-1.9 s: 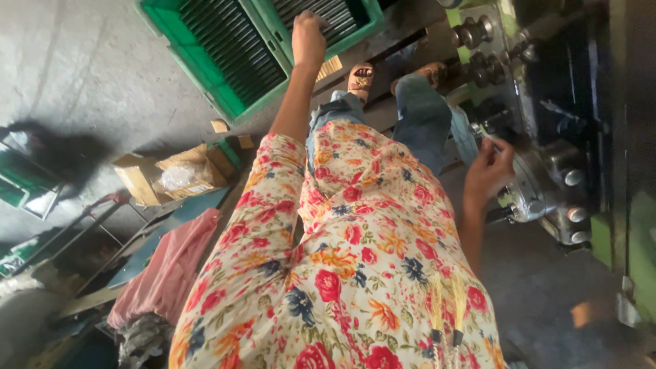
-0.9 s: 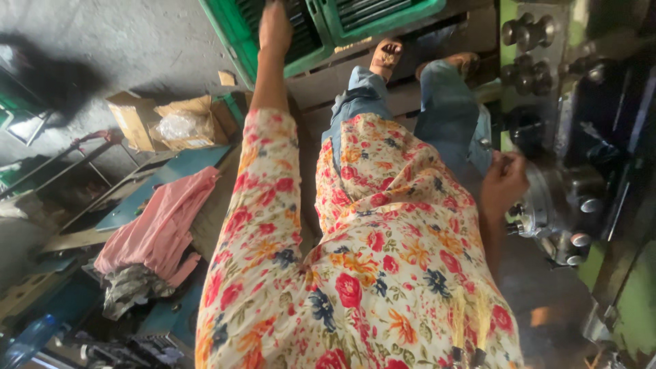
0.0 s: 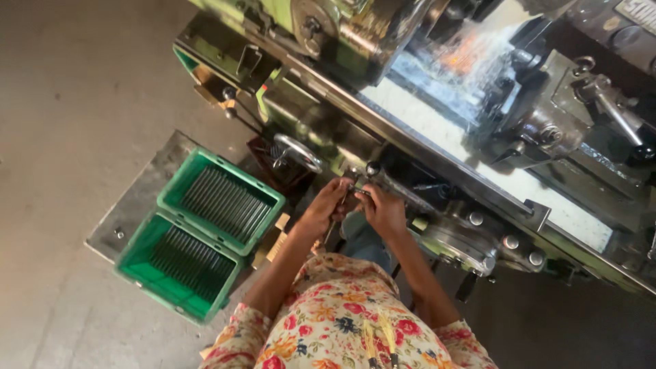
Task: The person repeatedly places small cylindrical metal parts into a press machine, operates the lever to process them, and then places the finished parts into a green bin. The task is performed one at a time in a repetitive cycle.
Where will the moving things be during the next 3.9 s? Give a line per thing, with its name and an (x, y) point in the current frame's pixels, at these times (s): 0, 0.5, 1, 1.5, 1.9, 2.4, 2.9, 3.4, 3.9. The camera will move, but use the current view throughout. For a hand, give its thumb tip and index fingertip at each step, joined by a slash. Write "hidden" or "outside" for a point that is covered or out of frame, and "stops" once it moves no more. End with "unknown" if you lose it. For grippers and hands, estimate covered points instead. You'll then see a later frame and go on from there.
steel shaft: (333, 218) (330, 217) (326, 216) (324, 220) (336, 215) (355, 205) (384, 184) (419, 153) (449, 135)
metal drive dog collar: (351, 187) (344, 187) (337, 187) (336, 191) (352, 185) (357, 167) (388, 146) (434, 126) (463, 112)
small dark hex key: (362, 192) (360, 193) (358, 195) (356, 197) (368, 191) (382, 170) (418, 151) (459, 141) (492, 137)
left hand: (344, 183)/(351, 186) (366, 236)/(369, 220) (333, 179)/(337, 186) (347, 191)/(343, 194) (364, 188)/(360, 187) (372, 171)/(372, 178) (399, 149)/(398, 162) (449, 128)/(424, 147) (477, 118)/(461, 136)
right hand: (358, 194)/(365, 191) (360, 233)/(350, 239) (368, 197)/(369, 194) (359, 204)/(359, 194) (375, 203)/(375, 194) (389, 172)/(392, 168) (416, 148)/(425, 153) (463, 144)/(468, 154) (498, 138)/(505, 144)

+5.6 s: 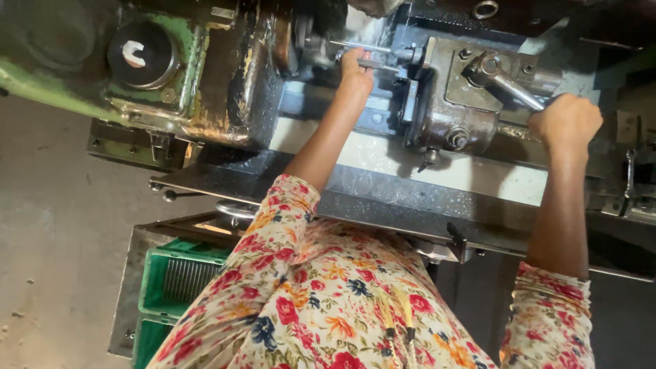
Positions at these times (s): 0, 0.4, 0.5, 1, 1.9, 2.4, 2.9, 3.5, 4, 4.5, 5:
steel shaft: (373, 66) (368, 61) (368, 82) (360, 79) (356, 75) (359, 70) (350, 69) hidden hidden hidden hidden
steel shaft: (357, 46) (365, 53) (364, 70) (369, 68) (364, 64) (367, 60) (355, 60) hidden hidden hidden (219, 234)
metal drive dog collar: (340, 58) (334, 57) (334, 60) (329, 71) (323, 71) (327, 68) (318, 65) hidden hidden hidden hidden
metal drive dog collar: (322, 44) (327, 43) (333, 54) (346, 54) (339, 52) (343, 47) (333, 49) hidden hidden hidden (218, 230)
steel tailstock lever with black knob: (521, 93) (506, 102) (505, 101) (521, 91) (525, 91) (524, 88) (523, 90) (522, 93) (518, 96) (532, 96) hidden
left hand: (361, 30)/(360, 30) (357, 18)/(354, 27) (363, 22)/(362, 31) (351, 36)/(350, 37) (343, 37)/(340, 37) (347, 32)/(344, 31) (331, 33)/(333, 38) unknown
right hand: (540, 117)/(557, 115) (520, 134)/(537, 135) (517, 134)/(534, 136) (548, 114)/(559, 111) (554, 116)/(559, 112) (550, 112)/(558, 108) (549, 113)/(556, 109) (545, 119)/(559, 117) (538, 116)/(555, 110) (467, 232)/(461, 218) (348, 212)/(354, 203)

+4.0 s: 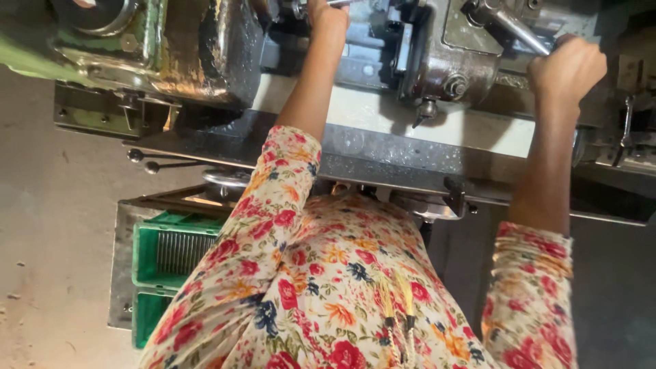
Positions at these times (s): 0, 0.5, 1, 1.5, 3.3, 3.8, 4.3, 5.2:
steel shaft: hidden hidden (206, 202) (245, 197) hidden hidden hidden hidden
metal drive dog collar: hidden hidden (202, 201) (244, 193) (336, 210) (366, 209) (348, 218) (279, 203)
right hand: (543, 56)/(562, 48) (464, 186)/(458, 174) (342, 172)/(347, 163) (276, 174)/(270, 180) (331, 210)/(339, 206) (360, 209)/(365, 205) (341, 218)/(346, 215) (287, 211)/(292, 209)

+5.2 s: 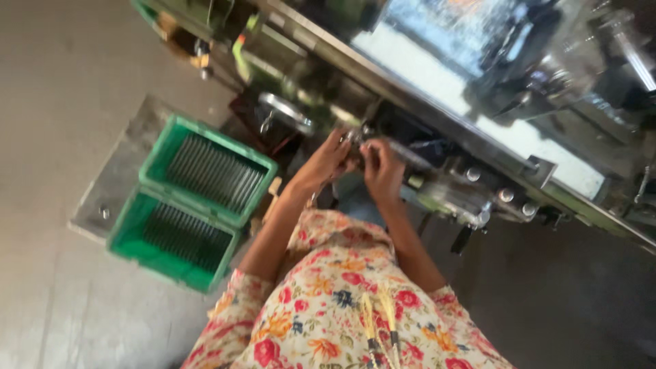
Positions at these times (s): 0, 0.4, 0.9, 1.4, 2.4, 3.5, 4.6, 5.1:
steel shaft: (328, 174) (336, 149) (327, 156) (318, 164) (329, 183) (368, 148) (445, 51) (454, 44)
metal drive dog collar: (354, 138) (352, 133) (337, 133) (324, 133) (345, 157) (382, 127) (454, 12) (458, 4)
small dark hex key: hidden (368, 140) (358, 141) (349, 141) (365, 162) (416, 143) hidden hidden
steel tailstock lever with black knob: (633, 56) (633, 56) (633, 56) (633, 56) (633, 56) (633, 56) (613, 69) (608, 71)
left hand: (348, 143)/(354, 137) (346, 137)/(350, 130) (363, 181)/(372, 167) (332, 131)/(332, 132) (360, 160)/(355, 168) (398, 137)/(385, 148) (457, 10)/(457, 24) outside/(465, 14)
right hand: (364, 146)/(368, 146) (369, 146)/(369, 142) (371, 166)/(372, 182) (354, 145)/(356, 137) (369, 177)/(367, 165) (410, 150)/(432, 156) (611, 89)/(631, 93) (600, 93)/(630, 107)

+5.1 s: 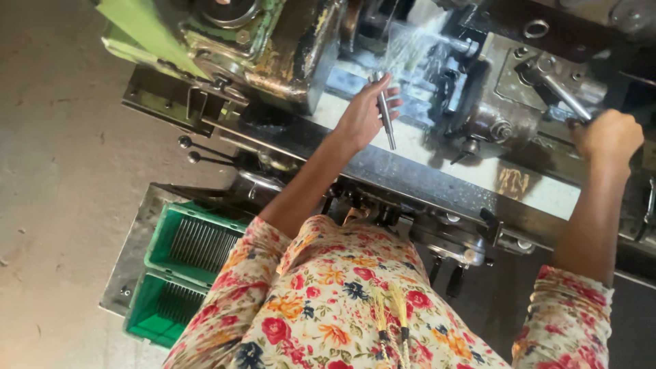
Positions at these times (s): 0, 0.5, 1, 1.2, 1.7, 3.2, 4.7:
steel shaft: hidden (417, 35) (417, 35) (417, 42) (409, 57) (412, 46) (376, 88)
steel shaft: (385, 113) (418, 76) (427, 58) (420, 51) (409, 67) (414, 37) hidden
metal drive dog collar: hidden (387, 27) (387, 27) (386, 30) (394, 44) hidden (365, 52)
metal drive dog collar: (378, 79) (388, 59) (396, 42) (385, 43) (380, 61) (387, 29) hidden
steel tailstock lever with black knob: (565, 97) (562, 97) (562, 98) (546, 104) (564, 100) stops
left hand: (387, 75)/(392, 83) (422, 27)/(419, 35) (422, 17)/(416, 23) (420, 13)/(413, 19) (405, 28)/(404, 25) (393, 16)/(394, 17) (378, 59)/(378, 50)
right hand: (563, 120)/(600, 130) (575, 129)/(593, 127) (574, 128)/(591, 125) (559, 138)/(572, 140) (578, 121)/(596, 122) (585, 127)/(592, 126) (479, 232)/(491, 239)

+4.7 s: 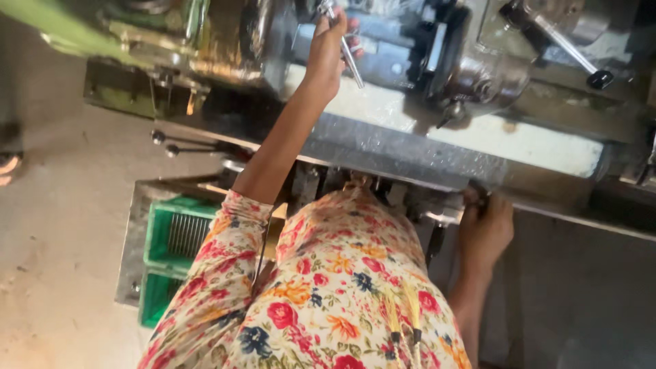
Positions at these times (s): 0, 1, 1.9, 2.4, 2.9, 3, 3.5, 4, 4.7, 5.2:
steel shaft: (345, 49) (341, 182) (319, 218) (303, 237) (265, 242) (278, 246) (307, 247) (316, 236) (255, 253) (301, 245)
metal drive dog collar: (327, 8) (342, 144) (304, 182) (292, 217) (258, 209) (272, 216) (303, 241) (310, 223) (241, 224) (296, 241)
small dark hex key: hidden hidden hidden (339, 290) (349, 286) (334, 290) (330, 287) (328, 290) (325, 293) (327, 296)
flat metal snap gauge: hidden (356, 221) (345, 240) (329, 264) (328, 249) (313, 257) (323, 262) (326, 267) (306, 261) (317, 265)
left hand: (342, 15)/(342, 3) (307, 151)/(362, 148) (308, 217)/(329, 184) (288, 220)/(308, 237) (243, 218)/(274, 228) (261, 224)/(297, 216) (291, 249)/(329, 234) (306, 246)/(312, 213) (232, 244)/(263, 241) (282, 253)/(322, 235)
right hand: (471, 197)/(484, 203) (363, 208)/(361, 213) (338, 242)/(347, 241) (336, 259)/(332, 256) (338, 252)/(342, 248) (322, 253)/(323, 251) (322, 249)/(332, 251) (322, 255)/(330, 255) (315, 260)/(316, 256) (314, 256)/(319, 261)

